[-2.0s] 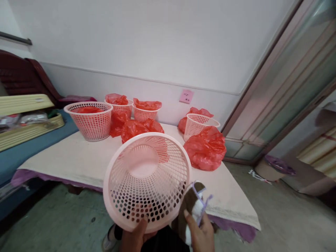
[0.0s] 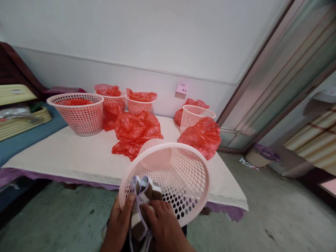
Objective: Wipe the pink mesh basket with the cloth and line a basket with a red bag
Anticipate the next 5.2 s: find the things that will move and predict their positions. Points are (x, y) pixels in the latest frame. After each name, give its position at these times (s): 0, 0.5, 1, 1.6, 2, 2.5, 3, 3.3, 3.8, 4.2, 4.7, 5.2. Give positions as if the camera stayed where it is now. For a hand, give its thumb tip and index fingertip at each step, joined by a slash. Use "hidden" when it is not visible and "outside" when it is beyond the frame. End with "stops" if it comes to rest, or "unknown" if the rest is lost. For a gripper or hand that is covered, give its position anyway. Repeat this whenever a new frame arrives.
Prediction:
pink mesh basket: (164, 183) (168, 187) (165, 189) (163, 177) (164, 188) (165, 191) (165, 188) (167, 185) (167, 192) (164, 193) (164, 182) (162, 196)
brown and white striped cloth: (142, 206) (139, 201) (142, 191) (135, 213) (132, 202) (137, 207) (143, 210) (139, 200) (152, 183) (138, 223) (136, 215) (144, 189)
left hand: (133, 193)/(132, 187) (129, 192)/(129, 189) (128, 189)/(130, 184) (127, 172)/(124, 169) (119, 189)/(118, 185) (124, 183)/(123, 181) (131, 171)/(129, 171) (128, 191)/(129, 187) (125, 195)/(126, 189) (120, 183)/(122, 179) (128, 179)/(127, 176) (116, 190)/(114, 187)
right hand: (153, 235)/(141, 207) (139, 204)/(134, 189) (151, 196)/(143, 193) (146, 223)/(140, 206) (138, 210)/(131, 197) (146, 224)/(139, 217) (149, 230)/(143, 212) (137, 224)/(137, 193) (157, 188)/(153, 182) (141, 250)/(140, 244) (143, 228)/(139, 209) (148, 195)/(144, 190)

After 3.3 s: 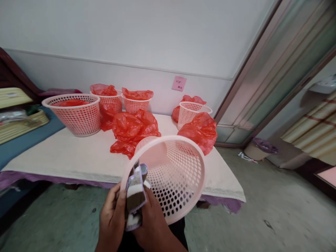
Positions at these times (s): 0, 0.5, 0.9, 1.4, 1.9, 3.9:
pink mesh basket: (163, 179) (162, 186) (159, 187) (159, 177) (157, 189) (152, 182)
brown and white striped cloth: (135, 195) (151, 179) (137, 217) (134, 209) (142, 185) hidden
left hand: (124, 187)/(125, 183) (121, 191)/(122, 185) (116, 179)/(118, 175) (124, 175)/(123, 172) (112, 185)/(111, 183) (109, 174)/(110, 172)
right hand: (134, 218)/(133, 188) (155, 184)/(151, 178) (140, 241)/(139, 236) (141, 222)/(136, 204) (146, 191)/(142, 186) unknown

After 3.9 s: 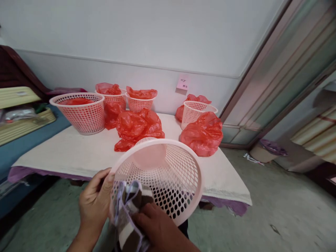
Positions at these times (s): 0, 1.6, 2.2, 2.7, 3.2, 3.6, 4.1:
pink mesh basket: (156, 182) (162, 176) (165, 187) (162, 184) (162, 175) (160, 189) (161, 185)
brown and white striped cloth: hidden (140, 209) (160, 182) (144, 209) (137, 199) (157, 184) (142, 211)
left hand: (114, 173)/(114, 171) (128, 164)/(126, 162) (128, 180)/(128, 172) (125, 174)/(128, 167) (126, 177)/(122, 170) (123, 179)/(123, 170) (128, 164)/(129, 157)

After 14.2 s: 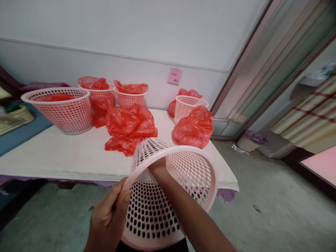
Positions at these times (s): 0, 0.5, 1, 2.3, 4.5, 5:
pink mesh basket: (165, 193) (167, 193) (165, 194) (135, 172) hidden hidden
brown and white striped cloth: hidden (151, 166) (143, 173) (196, 170) (147, 186) (175, 163)
left hand: (128, 193)/(130, 177) (127, 189)/(128, 175) (125, 187)/(127, 175) (102, 182)/(99, 173) unknown
right hand: (148, 151)/(146, 145) (151, 159)/(151, 154) (140, 174)/(139, 172) (196, 177)/(202, 166) (134, 212)/(132, 191) (173, 170)/(171, 163)

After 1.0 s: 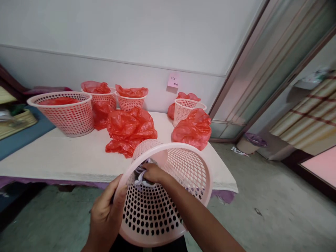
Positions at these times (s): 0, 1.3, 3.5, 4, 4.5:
pink mesh basket: (163, 193) (135, 172) hidden hidden (122, 163)
brown and white striped cloth: (143, 174) (193, 170) (145, 184) (173, 164) (130, 181)
left hand: (125, 185)/(127, 175) (104, 180)/(100, 173) unknown
right hand: (139, 175)/(139, 173) (192, 176)/(199, 166) (133, 208)/(132, 188) (172, 171)/(170, 164) (122, 195)/(124, 175)

